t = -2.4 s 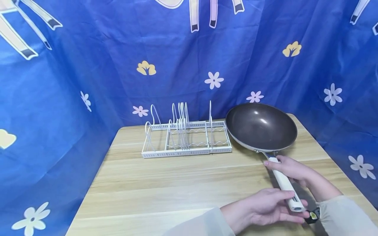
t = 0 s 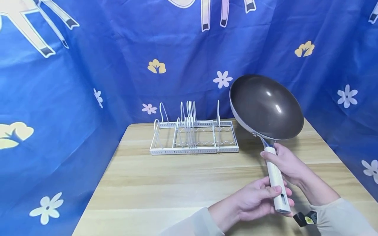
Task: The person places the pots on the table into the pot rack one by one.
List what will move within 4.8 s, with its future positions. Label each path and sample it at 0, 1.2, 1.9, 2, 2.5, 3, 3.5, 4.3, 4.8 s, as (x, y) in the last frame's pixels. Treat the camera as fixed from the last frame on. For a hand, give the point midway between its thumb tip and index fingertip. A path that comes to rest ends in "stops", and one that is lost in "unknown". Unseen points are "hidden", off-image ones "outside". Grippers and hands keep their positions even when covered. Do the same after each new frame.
white wok with dark interior: (266, 109) (251, 94) (234, 85) (231, 83) (220, 81) (208, 77) (200, 79) (203, 97) (205, 103)
left hand: (275, 188) (258, 186) (244, 185) (241, 185) (229, 185) (221, 188) (214, 192) (215, 197) (218, 195)
right hand: (254, 154) (239, 149) (224, 150) (221, 150) (211, 151) (201, 153) (193, 156) (194, 161) (199, 162)

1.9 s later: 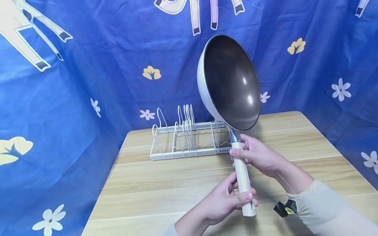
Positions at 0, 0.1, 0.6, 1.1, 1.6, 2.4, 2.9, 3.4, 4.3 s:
white wok with dark interior: (229, 86) (226, 84) (214, 83) (202, 80) (194, 82) (198, 100) (201, 106) (202, 110) (202, 115)
left hand: (244, 185) (242, 185) (230, 185) (222, 189) (215, 193) (217, 199) (220, 196) (221, 196) (224, 198)
right hand: (222, 151) (220, 151) (210, 152) (200, 155) (192, 159) (194, 163) (199, 164) (199, 165) (201, 168)

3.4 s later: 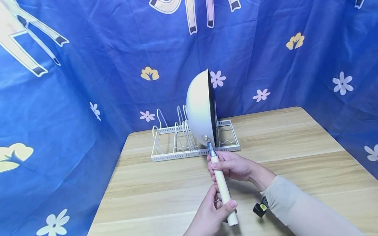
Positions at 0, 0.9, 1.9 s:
white wok with dark interior: (201, 110) (202, 115) (202, 119)
right hand: (200, 166) (202, 168) (204, 176)

